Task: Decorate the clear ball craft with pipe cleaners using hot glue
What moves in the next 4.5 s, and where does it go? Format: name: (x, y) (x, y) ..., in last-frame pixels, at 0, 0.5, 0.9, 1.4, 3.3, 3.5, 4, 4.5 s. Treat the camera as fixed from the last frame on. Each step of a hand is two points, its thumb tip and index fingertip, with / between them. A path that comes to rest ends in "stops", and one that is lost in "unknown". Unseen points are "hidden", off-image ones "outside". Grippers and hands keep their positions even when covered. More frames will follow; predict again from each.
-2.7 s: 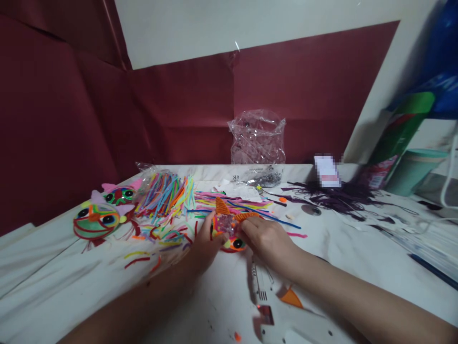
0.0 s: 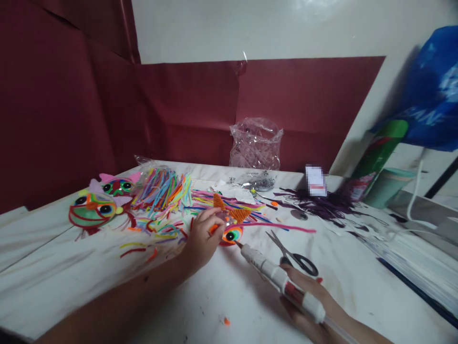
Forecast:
white hot glue gun: (286, 282) (283, 279) (280, 277) (270, 269) (265, 269) (268, 268) (273, 266) (274, 267)
pink pipe cleaner: (270, 225) (263, 203) (268, 211) (258, 203) (267, 208) stops
right hand: (283, 289)/(266, 279) (280, 287)/(275, 289) (280, 286)/(276, 289) (271, 281)/(271, 287) (268, 282)/(269, 286) (269, 283)/(272, 288) (276, 280)/(277, 290) (276, 278)/(276, 289)

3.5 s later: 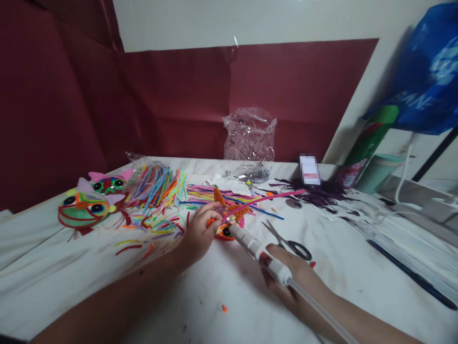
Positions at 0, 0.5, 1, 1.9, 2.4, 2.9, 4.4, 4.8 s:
white hot glue gun: (263, 256) (267, 254) (269, 255) (272, 251) (273, 250) (274, 248) (287, 280) (273, 306)
right hand: (265, 270)/(267, 275) (271, 267)/(272, 276) (271, 265)/(271, 276) (276, 264)/(273, 273) (277, 265)/(272, 273) (277, 264)/(271, 271) (290, 284)/(288, 288) (291, 304)/(277, 287)

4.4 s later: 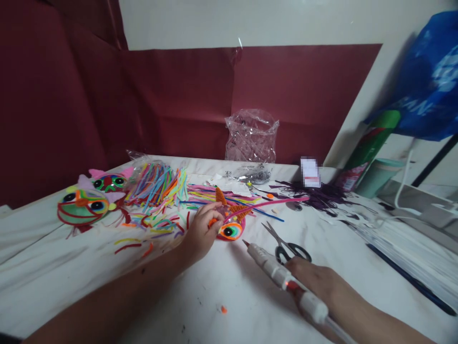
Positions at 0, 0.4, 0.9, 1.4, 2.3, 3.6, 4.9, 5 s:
white hot glue gun: (288, 282) (273, 308) (277, 309) stops
pink pipe cleaner: (268, 203) (268, 205) (283, 222) (279, 221) (241, 223) (242, 219) (237, 206) (236, 214)
left hand: (219, 221)/(222, 224) (219, 221)/(223, 225) (220, 222)/(222, 225) (217, 225)/(221, 217) (219, 227)/(223, 217) (223, 227)/(218, 205) (219, 232)/(216, 202) (219, 234)/(216, 206)
right hand: (291, 286)/(289, 290) (291, 307)/(278, 289) (235, 223)/(233, 228) (232, 225)/(233, 228) (242, 224)/(243, 232) (235, 224)/(243, 208) (237, 231)/(233, 209) (235, 236)/(231, 216)

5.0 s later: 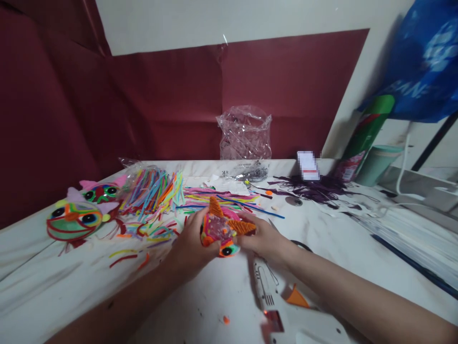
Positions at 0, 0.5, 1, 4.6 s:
pink pipe cleaner: (233, 216) (236, 231) (242, 232) (235, 223)
left hand: (216, 239)/(212, 208) (222, 234)/(213, 212) (224, 233)/(213, 210) (216, 229)/(204, 210)
right hand: (232, 239)/(228, 218) (231, 234)/(230, 222) (232, 233)/(237, 221) (229, 224)/(231, 227)

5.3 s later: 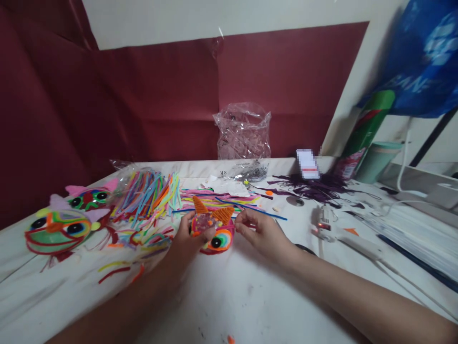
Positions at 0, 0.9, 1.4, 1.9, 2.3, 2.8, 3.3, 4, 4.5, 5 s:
pink pipe cleaner: (233, 224) (232, 225) (230, 229) (229, 225) (229, 226) (221, 218) (221, 216) hidden hidden (243, 230)
left hand: (213, 227)/(199, 212) (223, 243)/(196, 211) (215, 229)/(194, 209) (219, 234)/(193, 209) (218, 232)/(194, 209) (219, 239)/(194, 207) unknown
right hand: (236, 224)/(237, 228) (234, 234)/(233, 243) (236, 238)/(229, 239) (233, 240)/(224, 242) (233, 240)/(225, 244) (227, 236)/(231, 233) (227, 237)/(232, 232) (231, 232)/(234, 221) (228, 232)/(230, 223) (230, 229)/(233, 227)

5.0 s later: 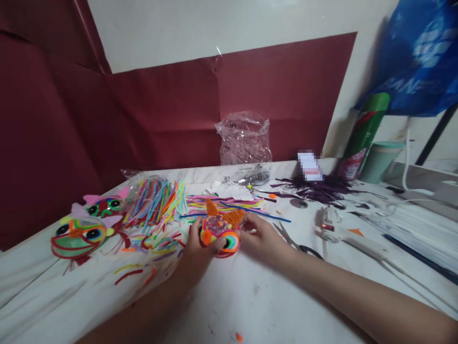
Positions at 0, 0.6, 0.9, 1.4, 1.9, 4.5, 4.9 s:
clear ball craft with orange ears: (220, 234) (216, 237) (216, 236) (214, 235) (211, 229) (224, 235) (222, 233)
white hot glue gun: (343, 235) (343, 235) (343, 235) (343, 235) (343, 235) (281, 247) (283, 241)
pink pipe cleaner: (247, 232) (241, 236) (240, 233) (245, 230) (245, 220) (289, 234) (244, 226)
right hand: (235, 231)/(238, 229) (240, 238)/(240, 238) (242, 232)/(241, 237) (254, 209)/(252, 209) (339, 198)/(334, 199) (267, 260)/(251, 246) (272, 254)/(255, 237)

